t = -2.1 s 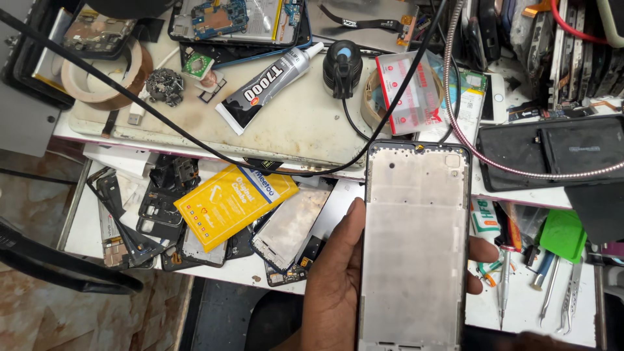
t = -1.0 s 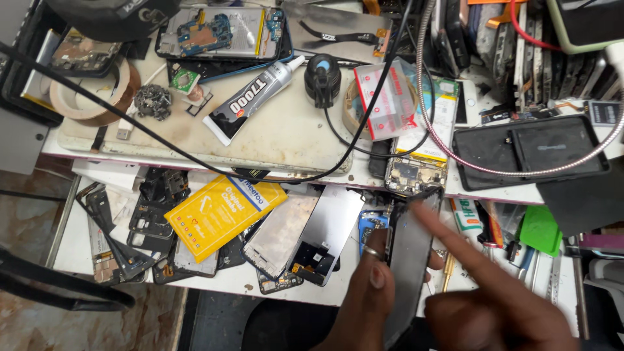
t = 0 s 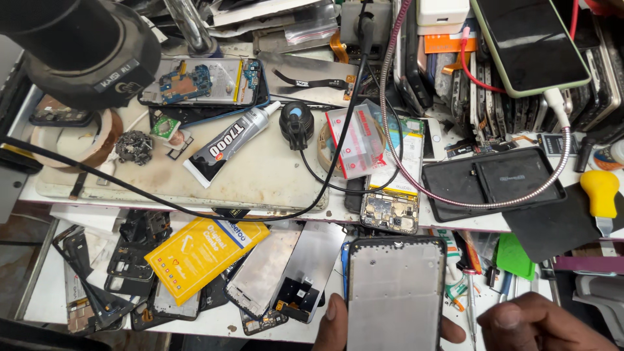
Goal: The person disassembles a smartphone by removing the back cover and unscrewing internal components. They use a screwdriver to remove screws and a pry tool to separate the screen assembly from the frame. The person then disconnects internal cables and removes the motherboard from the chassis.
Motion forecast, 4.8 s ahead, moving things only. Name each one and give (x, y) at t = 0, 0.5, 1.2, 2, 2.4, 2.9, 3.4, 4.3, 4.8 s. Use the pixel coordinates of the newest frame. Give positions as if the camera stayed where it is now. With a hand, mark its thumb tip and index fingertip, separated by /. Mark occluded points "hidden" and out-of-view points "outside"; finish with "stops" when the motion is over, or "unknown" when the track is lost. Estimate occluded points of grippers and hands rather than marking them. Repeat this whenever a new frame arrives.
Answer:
grey phone mid-frame with black rim: (394, 307) (388, 309) (284, 316) (250, 313) (258, 318) (273, 329) outside (284, 338) (255, 325)
phone display panel with flex cable: (309, 271) (309, 271) (309, 271) (298, 272) (296, 286) (306, 284) (341, 305) (331, 329) (364, 325)
left hand: (342, 282)/(430, 282) (326, 288)/(398, 275) (252, 298)/(292, 272) (251, 276)/(265, 277) (268, 286)/(280, 280) (291, 312)/(289, 296) outside/(320, 305) (269, 297)/(311, 299) (199, 287)/(278, 275)
right hand: (504, 297)/(500, 311) (466, 318)/(460, 323) (402, 302)/(405, 313) (291, 304)/(303, 300) (303, 299)/(302, 299) (340, 292)/(336, 288) (378, 276)/(331, 282) outside/(343, 299) (384, 334)/(379, 298)

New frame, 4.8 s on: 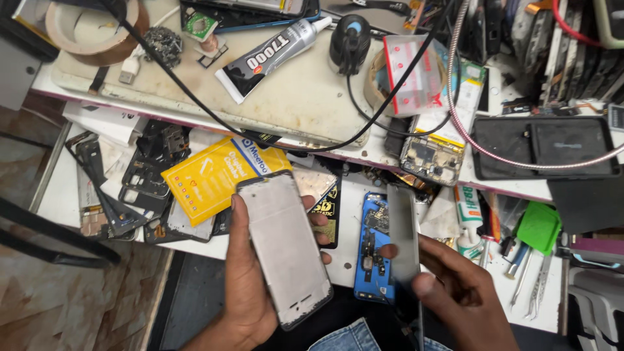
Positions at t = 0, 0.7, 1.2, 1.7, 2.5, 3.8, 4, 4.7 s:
grey phone mid-frame with black rim: (285, 248) (305, 250) (309, 251) (311, 250) (301, 259) (333, 298) (312, 282) (296, 261)
phone display panel with flex cable: (404, 261) (349, 299) (344, 289) (341, 285) (353, 294) (412, 251) (418, 261) (353, 283)
left hand: (230, 200)/(311, 203) (271, 216)/(315, 212) (285, 217)/(324, 215) (289, 220)/(324, 217) (284, 212)/(314, 227) (314, 262)/(367, 275) (279, 231)/(341, 247) (252, 229)/(303, 216)
right hand: (412, 275)/(404, 243) (346, 305)/(350, 254) (342, 304)/(347, 254) (338, 298)/(349, 257) (353, 301)/(350, 274) (441, 242)/(387, 238) (437, 261)/(409, 236) (360, 308)/(361, 268)

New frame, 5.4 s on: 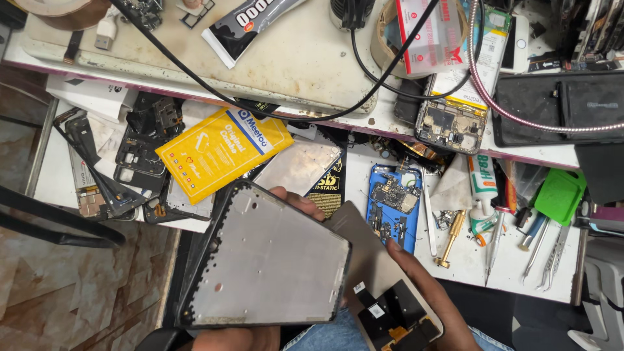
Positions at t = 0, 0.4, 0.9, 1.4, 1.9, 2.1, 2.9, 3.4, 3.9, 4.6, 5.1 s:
grey phone mid-frame with black rim: (271, 261) (285, 249) (276, 248) (302, 253) (319, 261) (323, 262) (327, 262) (318, 255) (323, 250) (328, 252) (332, 251)
phone display panel with flex cable: (378, 281) (377, 290) (391, 258) (380, 242) (378, 242) (378, 244) (381, 234) (373, 243) (358, 247) (348, 240) (345, 243)
left hand: (226, 266)/(283, 196) (205, 319)/(293, 194) (189, 284)/(283, 188) (259, 254)/(306, 195) (286, 207)/(328, 217) (295, 210)/(331, 222) (310, 216)/(331, 223) (296, 210)/(318, 213) (306, 212)/(318, 206) (322, 220)/(322, 201) (331, 228)/(338, 210)
right hand: (387, 307)/(395, 249) (403, 277)/(381, 249) (409, 247)/(395, 245) (371, 274)/(420, 236) (375, 267)/(408, 227) (377, 261)/(403, 227) (381, 253)/(403, 224) (375, 265)/(393, 234) (358, 263)/(376, 236) (348, 265)/(367, 239) (341, 271)/(357, 237)

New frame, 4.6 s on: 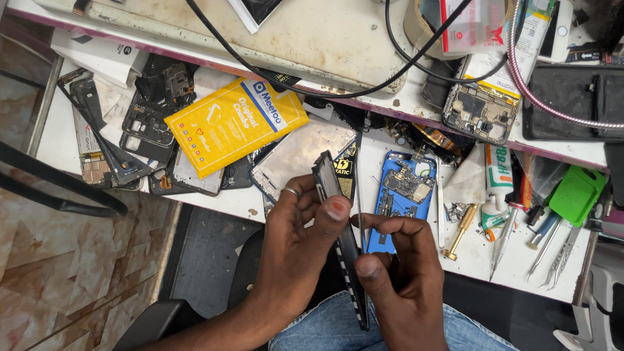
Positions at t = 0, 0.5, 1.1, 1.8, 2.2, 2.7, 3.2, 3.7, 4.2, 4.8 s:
grey phone mid-frame with black rim: (341, 239) (344, 239) (344, 243) (354, 250) (376, 269) (386, 285) (391, 287) (386, 285) (377, 277) (372, 268)
phone display panel with flex cable: (362, 229) (357, 232) (362, 228) (356, 246) (378, 267) (388, 283) (394, 286) (389, 284) (380, 275) (374, 266)
left hand: (340, 205)/(336, 187) (349, 214)/(353, 197) (358, 244)/(361, 205) (333, 222)/(373, 224) (374, 255)/(393, 242) (389, 283)/(400, 262) (392, 288)/(403, 263) (390, 284)/(402, 261) (373, 267)/(391, 271) (362, 248)/(362, 277)
right hand: (361, 254)/(380, 229) (351, 260)/(368, 226) (355, 288)/(372, 231) (361, 283)/(369, 250) (417, 253)/(428, 212) (420, 267)/(421, 244) (420, 270)/(416, 244) (424, 249)/(419, 247) (455, 245)/(425, 231) (430, 269)/(431, 216)

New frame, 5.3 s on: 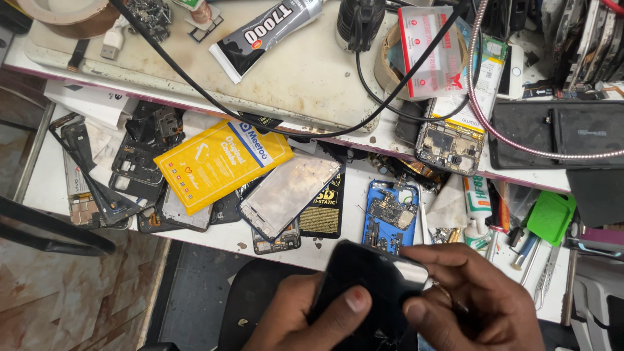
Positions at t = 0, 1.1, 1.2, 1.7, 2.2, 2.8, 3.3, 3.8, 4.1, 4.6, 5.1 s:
grey phone mid-frame with black rim: (363, 304) (315, 277) (314, 276) (301, 266) (289, 266) (404, 290) (351, 308) (348, 291) (370, 268) (383, 268) (382, 262)
small charging-port circuit board: (396, 243) (396, 243) (396, 243) (396, 243) (396, 243) (396, 243) (396, 243) hidden hidden hidden (481, 298)
left hand: (359, 294)/(379, 299) (311, 233)/(371, 244) (291, 221)/(369, 237) (247, 194)/(338, 203) (217, 200)/(319, 191) (311, 235)/(365, 265) (320, 240)/(381, 283) (319, 209)/(379, 242) (334, 174)/(407, 219) (353, 170)/(429, 213) (349, 171)/(423, 202)
right hand: (415, 302)/(414, 258) (434, 270)/(429, 263) (419, 273)/(417, 271) (345, 340)/(359, 324) (331, 350)/(339, 303) (491, 264)/(479, 254) (420, 264)/(419, 253) (397, 276)/(389, 236) (398, 283)/(395, 259) (405, 273)/(411, 250) (466, 283)/(477, 257)

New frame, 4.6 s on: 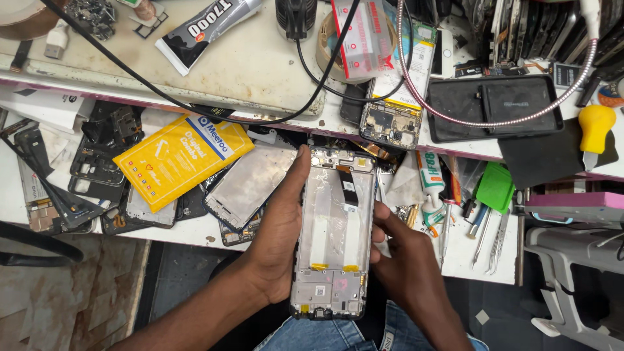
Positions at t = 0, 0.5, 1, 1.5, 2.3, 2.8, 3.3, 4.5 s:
grey phone mid-frame with black rim: (333, 234) (333, 229) (335, 241) (345, 249) (361, 263) (370, 266) (363, 268) (366, 270)
small charging-port circuit board: hidden (411, 240) (403, 254) (430, 224) (416, 219) (391, 219) (381, 218) (379, 220)
left hand: (299, 147)/(371, 181) (294, 148)/(367, 172) (307, 161)/(375, 192) (329, 175)/(388, 216) (378, 224)/(400, 238) (373, 225)/(389, 233) (372, 230)/(388, 237) (369, 220)/(391, 241)
right hand: (369, 248)/(372, 225) (418, 246)/(427, 223) (414, 247)/(413, 231) (442, 224)/(434, 214) (438, 233)/(437, 215) (424, 233)/(432, 214) (407, 230)/(412, 207) (400, 232)/(409, 205)

